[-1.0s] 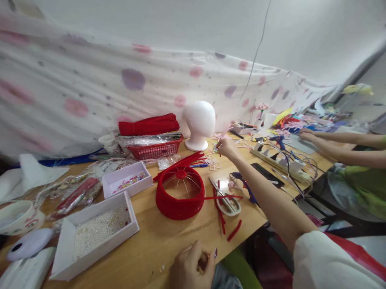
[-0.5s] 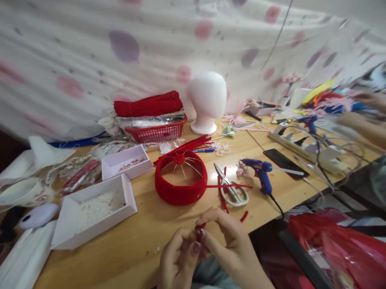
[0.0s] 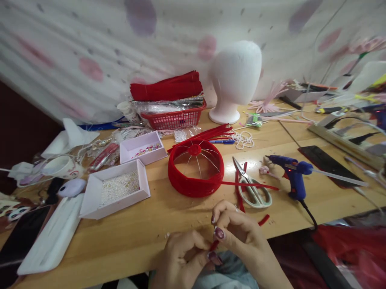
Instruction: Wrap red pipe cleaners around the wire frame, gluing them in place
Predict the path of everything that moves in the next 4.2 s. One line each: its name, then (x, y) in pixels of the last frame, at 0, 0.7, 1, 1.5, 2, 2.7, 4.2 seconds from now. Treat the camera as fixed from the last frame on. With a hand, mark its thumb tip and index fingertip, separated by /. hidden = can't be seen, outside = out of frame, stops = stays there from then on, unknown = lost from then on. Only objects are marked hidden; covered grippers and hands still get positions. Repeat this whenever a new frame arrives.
short red pipe cleaner piece: (214, 246) (184, 186) (186, 182) (186, 185) (185, 185) (184, 183) (181, 181)
long red pipe cleaner: (244, 185) (215, 183) (214, 184) (213, 183) (213, 183) (213, 183) (227, 184)
left hand: (215, 250)/(212, 263) (176, 191)/(183, 188) (178, 187)/(185, 186) (182, 189)/(184, 193) (180, 187)/(184, 196) (175, 188)/(180, 190) (173, 185)/(178, 184)
right hand: (216, 228)/(219, 243) (215, 182)/(211, 179) (215, 180)/(212, 179) (215, 181)/(212, 180) (215, 181)/(212, 179) (216, 181)/(212, 179) (227, 189)/(224, 185)

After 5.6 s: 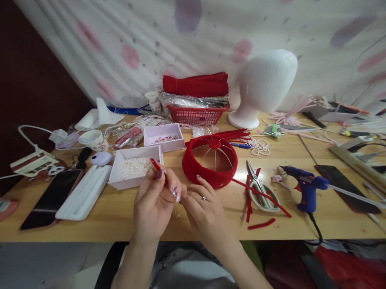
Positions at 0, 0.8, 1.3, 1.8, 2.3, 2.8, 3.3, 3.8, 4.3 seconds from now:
short red pipe cleaner piece: (156, 166) (196, 180) (108, 187) (121, 201) (128, 189) (200, 189) (214, 197) (219, 199) (224, 201)
left hand: (170, 169)/(166, 180) (207, 180)/(200, 181) (117, 184)/(109, 186) (124, 197)/(119, 199) (136, 187)/(129, 189) (209, 194)/(202, 189) (221, 198)/(221, 195) (226, 198)/(223, 198) (230, 199)/(227, 201)
right hand: (187, 201)/(172, 198) (225, 229)/(213, 227) (220, 205)/(212, 191) (185, 211)/(183, 176) (232, 210)/(223, 207) (225, 216)/(232, 187) (225, 202)/(225, 201) (236, 202)/(235, 202) (247, 196)/(244, 182)

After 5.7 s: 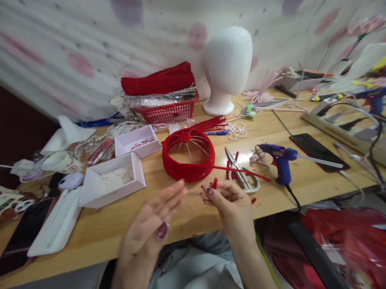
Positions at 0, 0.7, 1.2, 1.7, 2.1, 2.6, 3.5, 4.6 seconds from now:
short red pipe cleaner piece: (215, 185) (205, 186) (174, 188) (192, 191) (158, 183) (175, 198) (191, 190) hidden
left hand: (153, 215)/(160, 190) (212, 191)/(218, 182) (178, 182)/(185, 179) (197, 194)/(199, 194) (169, 185)/(167, 185) (176, 192)/(180, 192) (195, 187)/(197, 184) (209, 234)/(208, 229)
right hand: (207, 188)/(210, 187) (203, 192)/(204, 194) (212, 181)/(201, 174) (220, 187)/(206, 175) (271, 195)/(292, 181) (186, 206)/(184, 196) (198, 199)/(191, 198) unknown

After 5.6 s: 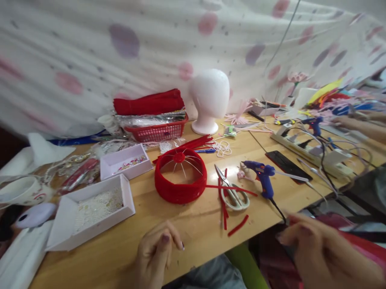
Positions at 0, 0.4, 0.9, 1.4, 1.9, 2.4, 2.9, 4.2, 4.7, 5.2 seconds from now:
long red pipe cleaner: (228, 188) (228, 188) (212, 187) (208, 191) (203, 196) (201, 204) (202, 206) (226, 191) stops
left hand: (168, 229)/(179, 257) (167, 214)/(169, 228) (171, 207)/(178, 199) (179, 209)/(183, 187) (177, 209)/(175, 185) (176, 209)/(174, 184) (184, 209)/(173, 186) (144, 206)/(167, 212) (166, 233)/(193, 234) (192, 242)/(204, 218)

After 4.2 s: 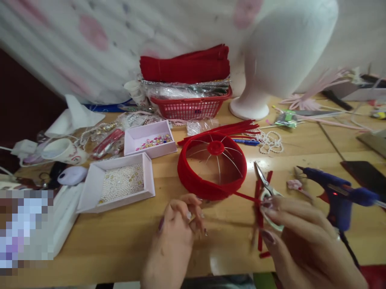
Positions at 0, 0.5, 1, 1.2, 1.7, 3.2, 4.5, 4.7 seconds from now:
red-wrapped round wire frame: (212, 167) (212, 167) (212, 167) (212, 167) (212, 167) (205, 171) stops
blue hot glue gun: (338, 194) (338, 194) (338, 194) (338, 194) (338, 194) (357, 279) (276, 243) (276, 243)
left hand: (165, 209)/(191, 220) (193, 271)/(227, 272) outside/(241, 245) outside/(248, 243) (219, 228)/(226, 211) (211, 222)/(231, 210) (211, 230)/(228, 213) (211, 231)/(228, 214)
right hand: (253, 220)/(259, 212) (238, 283)/(231, 278) (253, 241)/(240, 250) (268, 242)/(256, 254) outside outside/(287, 250) (241, 235)/(250, 240) (240, 235)/(249, 238)

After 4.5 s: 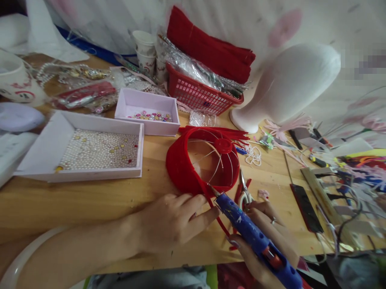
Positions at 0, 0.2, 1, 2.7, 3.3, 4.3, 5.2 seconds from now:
red-wrapped round wire frame: (203, 163) (202, 163) (202, 163) (203, 163) (204, 164) (207, 166) (218, 183)
long red pipe cleaner: (221, 224) (221, 224) (221, 224) (221, 224) (218, 184) (211, 176) (193, 172)
blue hot glue gun: (256, 238) (256, 239) (257, 236) (301, 216) stops
left hand: (200, 222)/(221, 208) (200, 222)/(220, 209) (200, 222)/(220, 207) (200, 219)/(220, 208) (205, 225)/(217, 214) (186, 165)/(194, 133) (236, 196)/(237, 202)
right hand: (230, 230)/(240, 234) (229, 229)/(239, 233) (231, 225)/(237, 222) (238, 238)/(247, 211) (253, 204)/(230, 196) (244, 188)/(224, 185) (233, 212)/(212, 198)

